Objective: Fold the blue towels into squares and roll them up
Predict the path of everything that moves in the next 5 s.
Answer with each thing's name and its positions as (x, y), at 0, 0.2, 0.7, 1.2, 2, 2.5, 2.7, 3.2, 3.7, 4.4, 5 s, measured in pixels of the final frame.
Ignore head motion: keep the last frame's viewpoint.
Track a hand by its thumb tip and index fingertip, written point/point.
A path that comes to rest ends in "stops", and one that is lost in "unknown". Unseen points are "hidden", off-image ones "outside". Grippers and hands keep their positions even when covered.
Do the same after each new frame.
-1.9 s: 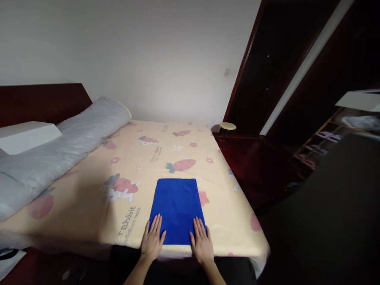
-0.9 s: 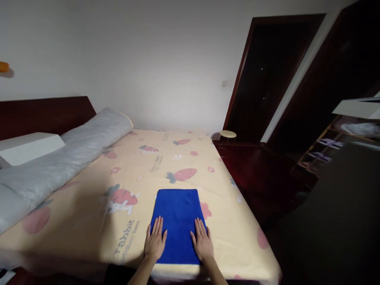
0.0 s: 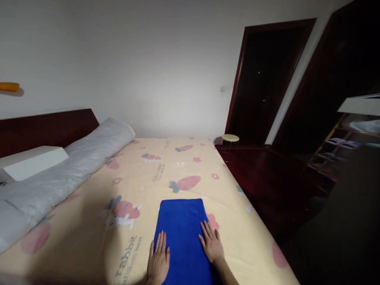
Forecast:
left hand: (166, 248)/(166, 234) (166, 249)/(168, 232) (173, 231)/(171, 219) (180, 219)/(182, 209) (173, 210)/(172, 201) (165, 211)/(163, 202) (166, 209)/(164, 201) (177, 237)/(178, 224) (176, 244)/(178, 231) (165, 264)/(164, 247) (167, 272)/(173, 254)
right hand: (198, 235)/(200, 223) (198, 236)/(201, 223) (190, 227)/(190, 216) (179, 229)/(175, 218) (188, 210)/(189, 201) (195, 210)/(198, 202) (194, 210)/(196, 201) (191, 236)/(191, 224) (189, 246)/(185, 232) (201, 271)/(199, 252) (193, 282)/(189, 264)

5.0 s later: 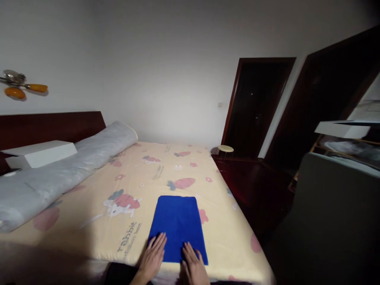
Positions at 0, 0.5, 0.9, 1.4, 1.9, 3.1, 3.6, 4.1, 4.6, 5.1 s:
left hand: (162, 252)/(168, 238) (163, 267)/(174, 249) (146, 264)/(155, 255) (145, 257)/(149, 254) (149, 248)/(148, 251) (156, 247)/(153, 252) (167, 252)/(169, 244) unknown
right hand: (184, 262)/(181, 248) (193, 270)/(187, 257) (206, 267)/(198, 258) (204, 256)/(203, 255) (203, 249)/(204, 253) (199, 249)/(201, 252) (198, 251)/(201, 248) (199, 252)/(202, 250) (178, 265)/(171, 250) (191, 264)/(185, 253)

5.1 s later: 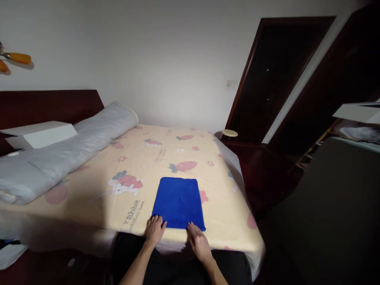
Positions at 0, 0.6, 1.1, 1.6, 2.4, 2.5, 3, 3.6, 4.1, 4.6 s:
left hand: (164, 221)/(163, 223) (157, 229)/(164, 223) (152, 229)/(159, 222) (153, 226)/(159, 222) (151, 218)/(153, 218) (150, 219)/(153, 218) (159, 215)/(158, 214) (166, 219)/(172, 216) (166, 218)/(172, 213) (157, 218)/(162, 211)
right hand: (190, 235)/(185, 226) (199, 233)/(192, 223) (201, 231)/(194, 226) (200, 228)/(195, 226) (202, 222)/(203, 223) (202, 222)/(202, 221) (195, 221)/(192, 218) (189, 222)/(184, 218) (187, 222)/(181, 216) (197, 225)/(190, 213)

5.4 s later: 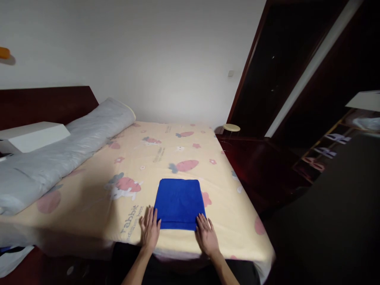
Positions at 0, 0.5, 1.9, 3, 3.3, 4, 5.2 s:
left hand: (159, 219)/(159, 210) (164, 223)/(165, 214) (170, 231)/(174, 217) (157, 229)/(163, 229) (153, 227)/(156, 225) (160, 227)/(166, 219) (163, 220)/(164, 210)
right hand: (198, 228)/(194, 216) (191, 226)/(189, 215) (190, 231)/(187, 219) (202, 230)/(198, 232) (202, 229)/(199, 227) (194, 230)/(188, 223) (196, 222)/(194, 212)

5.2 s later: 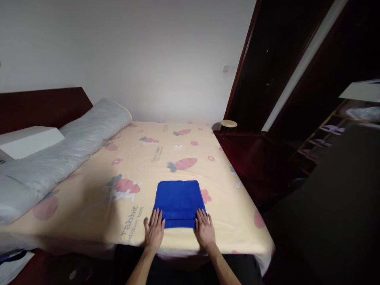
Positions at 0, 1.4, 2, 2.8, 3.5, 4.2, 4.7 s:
left hand: (163, 221)/(164, 210) (163, 221)/(165, 210) (159, 229)/(167, 220) (156, 229)/(161, 229) (170, 227)/(178, 219) (164, 221)/(166, 213) (169, 217)/(169, 208)
right hand: (196, 220)/(194, 211) (202, 219)/(201, 209) (200, 231)/(192, 222) (200, 229)/(196, 227) (190, 226)/(183, 220) (195, 218)/(193, 210) (190, 214)/(189, 207)

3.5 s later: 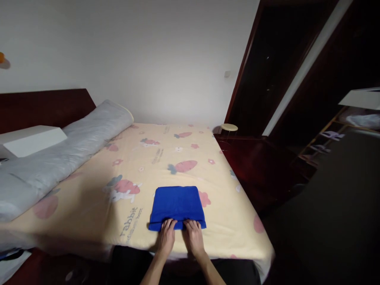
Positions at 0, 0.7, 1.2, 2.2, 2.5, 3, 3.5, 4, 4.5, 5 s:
left hand: (169, 230)/(177, 222) (163, 224)/(165, 215) (168, 220)/(168, 210) (169, 217)/(173, 208) (168, 214)/(168, 204) (156, 222)/(156, 210) (171, 234)/(175, 220) (154, 229)/(161, 219) (154, 231)/(159, 229) (153, 228)/(156, 221)
right hand: (189, 229)/(182, 223) (194, 221)/(192, 213) (189, 217)/(189, 210) (182, 216)/(180, 208) (187, 211)/(188, 203) (203, 216)/(204, 207) (187, 236)/(179, 222) (198, 228)/(193, 220) (199, 233)/(195, 231) (197, 229)/(193, 220)

